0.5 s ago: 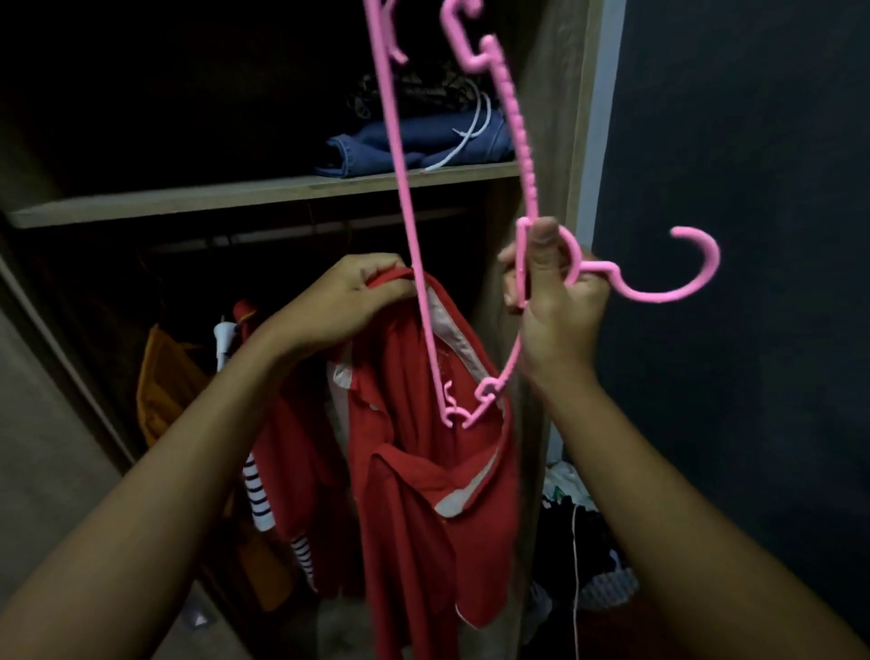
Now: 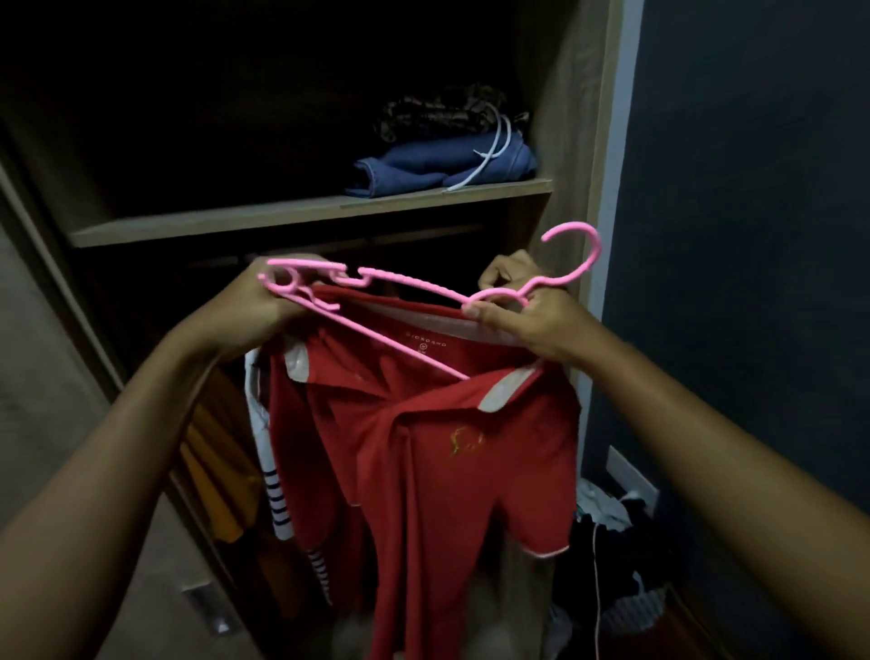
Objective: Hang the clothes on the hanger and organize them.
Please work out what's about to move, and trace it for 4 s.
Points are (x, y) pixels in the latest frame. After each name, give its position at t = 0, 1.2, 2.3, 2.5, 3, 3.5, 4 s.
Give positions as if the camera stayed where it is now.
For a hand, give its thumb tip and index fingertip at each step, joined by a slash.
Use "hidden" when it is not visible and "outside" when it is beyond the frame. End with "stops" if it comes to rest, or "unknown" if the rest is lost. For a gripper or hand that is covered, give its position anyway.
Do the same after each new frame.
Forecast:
pink plastic hanger: (469, 310) (427, 349) (455, 365) (487, 364) (468, 294) (448, 258) (445, 270)
red polo shirt: (435, 469) (434, 499) (542, 475) (581, 477) (500, 432) (456, 388) (467, 414)
light pink shirt: hidden (376, 315) (383, 397) (402, 404) (388, 431) stops
left hand: (339, 306)/(354, 285) (339, 281)/(325, 351) (436, 316)/(398, 320) (429, 342)/(400, 337) (386, 351)/(366, 351) (378, 347)/(361, 351) (299, 344)/(263, 324)
right hand: (464, 307)/(482, 312) (419, 247)/(421, 265) (544, 348)/(565, 377) (568, 349)/(578, 380) (498, 314)/(503, 338) (456, 287)/(458, 300) (449, 324)/(465, 316)

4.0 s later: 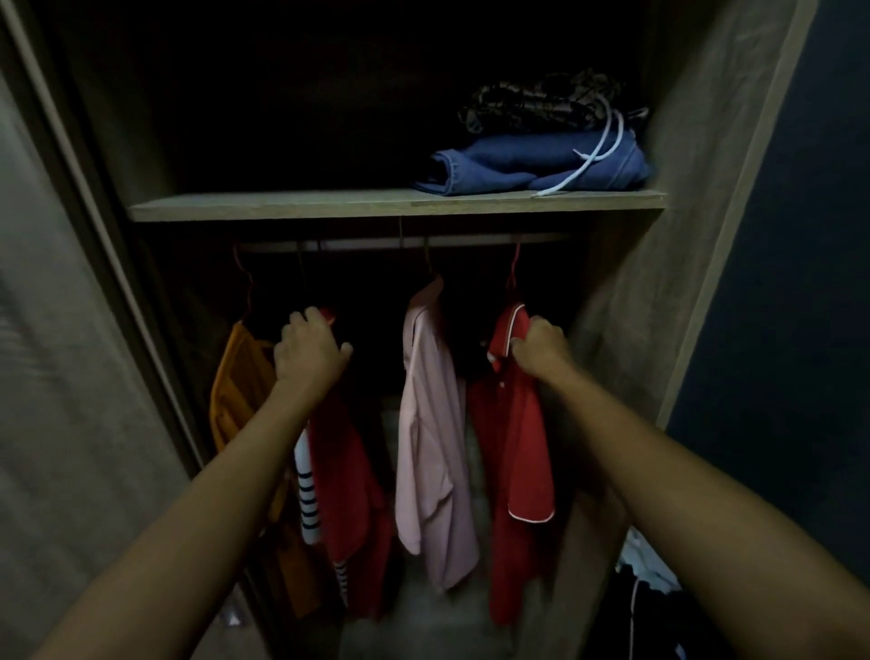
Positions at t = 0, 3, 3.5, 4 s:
wooden sliding wardrobe door: (68, 408) (380, 473) (500, 462) (560, 481)
left hand: (346, 346)/(311, 319) (472, 391)/(444, 345) (582, 388)/(558, 340) (608, 387)/(582, 340)
right hand: (510, 344)/(529, 337) (488, 564)/(487, 581) (554, 559)/(556, 569) (599, 561)/(607, 580)

